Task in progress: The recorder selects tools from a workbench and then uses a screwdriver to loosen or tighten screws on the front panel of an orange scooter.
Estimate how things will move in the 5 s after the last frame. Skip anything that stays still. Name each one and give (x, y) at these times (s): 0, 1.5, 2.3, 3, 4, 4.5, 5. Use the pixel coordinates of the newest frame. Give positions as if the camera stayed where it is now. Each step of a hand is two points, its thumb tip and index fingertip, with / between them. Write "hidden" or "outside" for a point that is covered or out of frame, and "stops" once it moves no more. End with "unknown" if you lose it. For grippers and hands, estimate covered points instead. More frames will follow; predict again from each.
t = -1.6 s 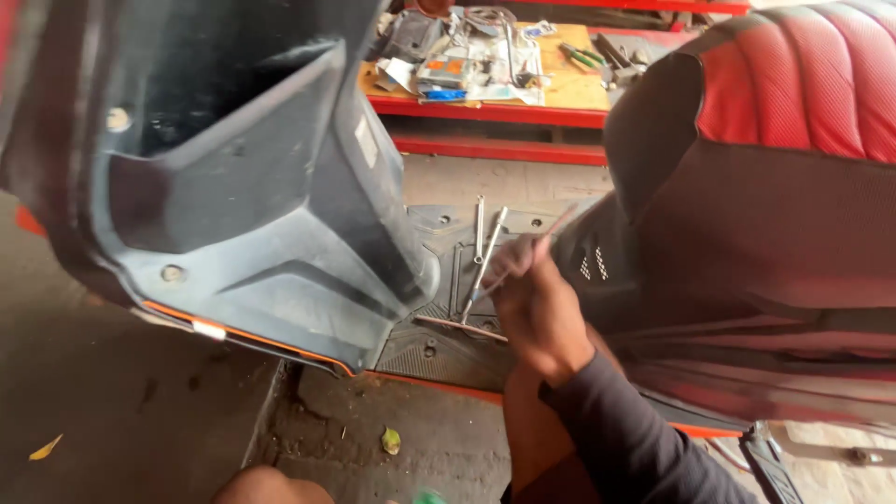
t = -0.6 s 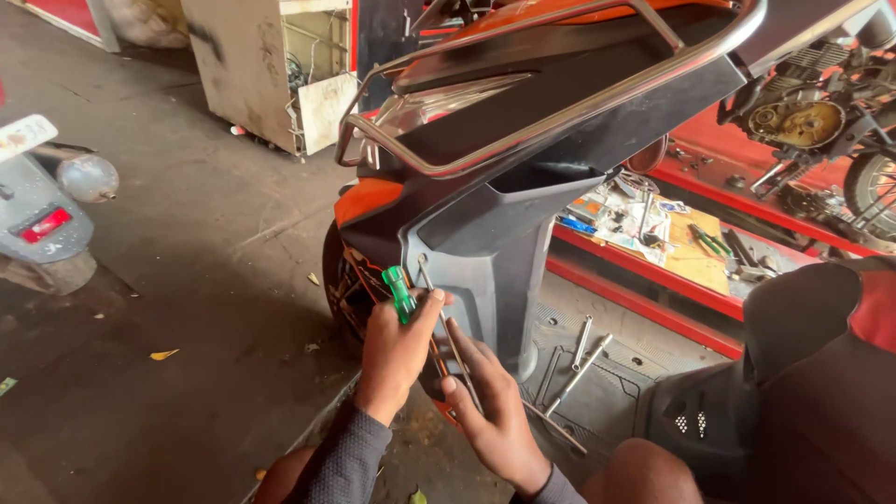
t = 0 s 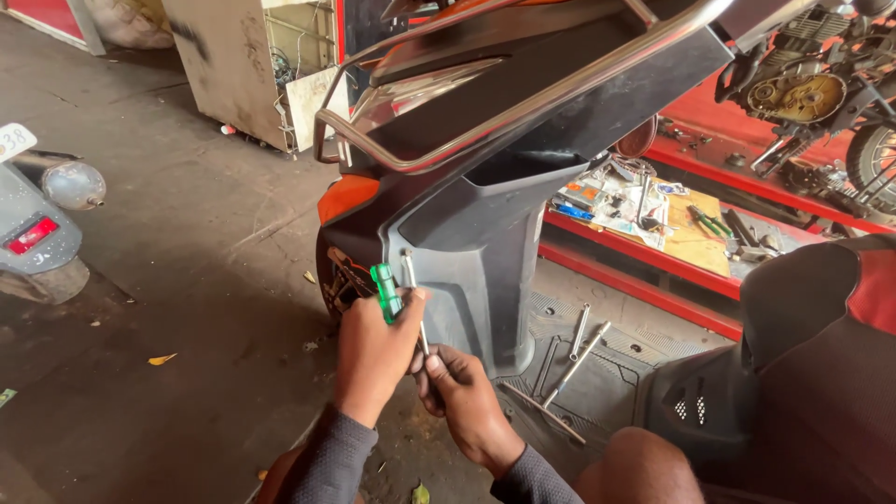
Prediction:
green-handled screwdriver: (389, 305) (398, 493) outside outside (399, 497) stops
thin steel rod tool: (420, 322) (564, 406) (564, 406) (564, 406) (564, 406) hidden hidden
small metal bracket with hole: hidden outside outside outside (383, 501) stops
left hand: (421, 291)/(423, 315) (388, 433)/(413, 433) (385, 455)/(410, 444) (381, 449)/(403, 439) (380, 442)/(401, 434) stops
right hand: (428, 359)/(413, 373) (424, 462)/(417, 437) (426, 270)/(423, 257) (421, 268)/(420, 251) (406, 262)/(428, 267) stops

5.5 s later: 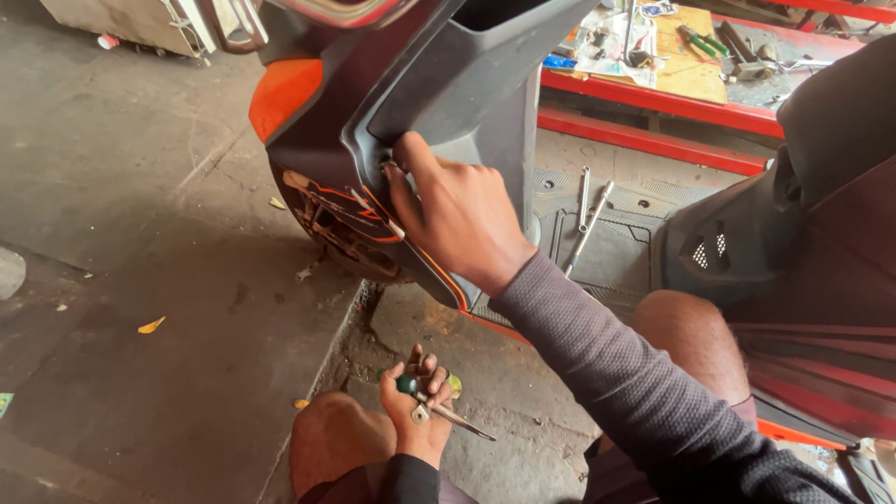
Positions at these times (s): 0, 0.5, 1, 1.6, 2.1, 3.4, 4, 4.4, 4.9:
right hand: (388, 177)/(409, 163) (397, 176)/(422, 164) (390, 164)/(419, 169) (389, 176)/(414, 165) (392, 177)/(412, 169) (386, 174)/(412, 175) (392, 166)/(408, 163) (381, 168)/(400, 156) (385, 159)/(402, 149)

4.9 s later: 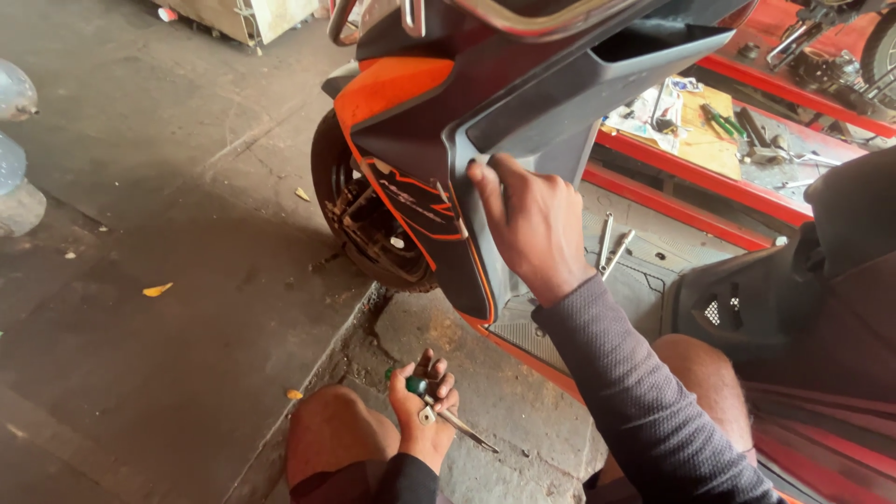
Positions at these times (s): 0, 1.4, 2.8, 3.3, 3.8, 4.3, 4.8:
green-handled screwdriver: (441, 410) (435, 434) (456, 417) (455, 416) (453, 415) (454, 416) (462, 418)
small metal bracket with hole: (427, 416) (419, 439) (442, 427) (442, 423) (439, 424) (440, 423) (448, 420)
left hand: (412, 361)/(428, 356) (405, 384)/(430, 375) (429, 370)/(446, 366) (428, 369)/(445, 363) (426, 367)/(444, 361) (425, 367)/(441, 362) (434, 366)/(450, 363)
right hand: (478, 166)/(491, 161) (516, 179)/(522, 155) unknown

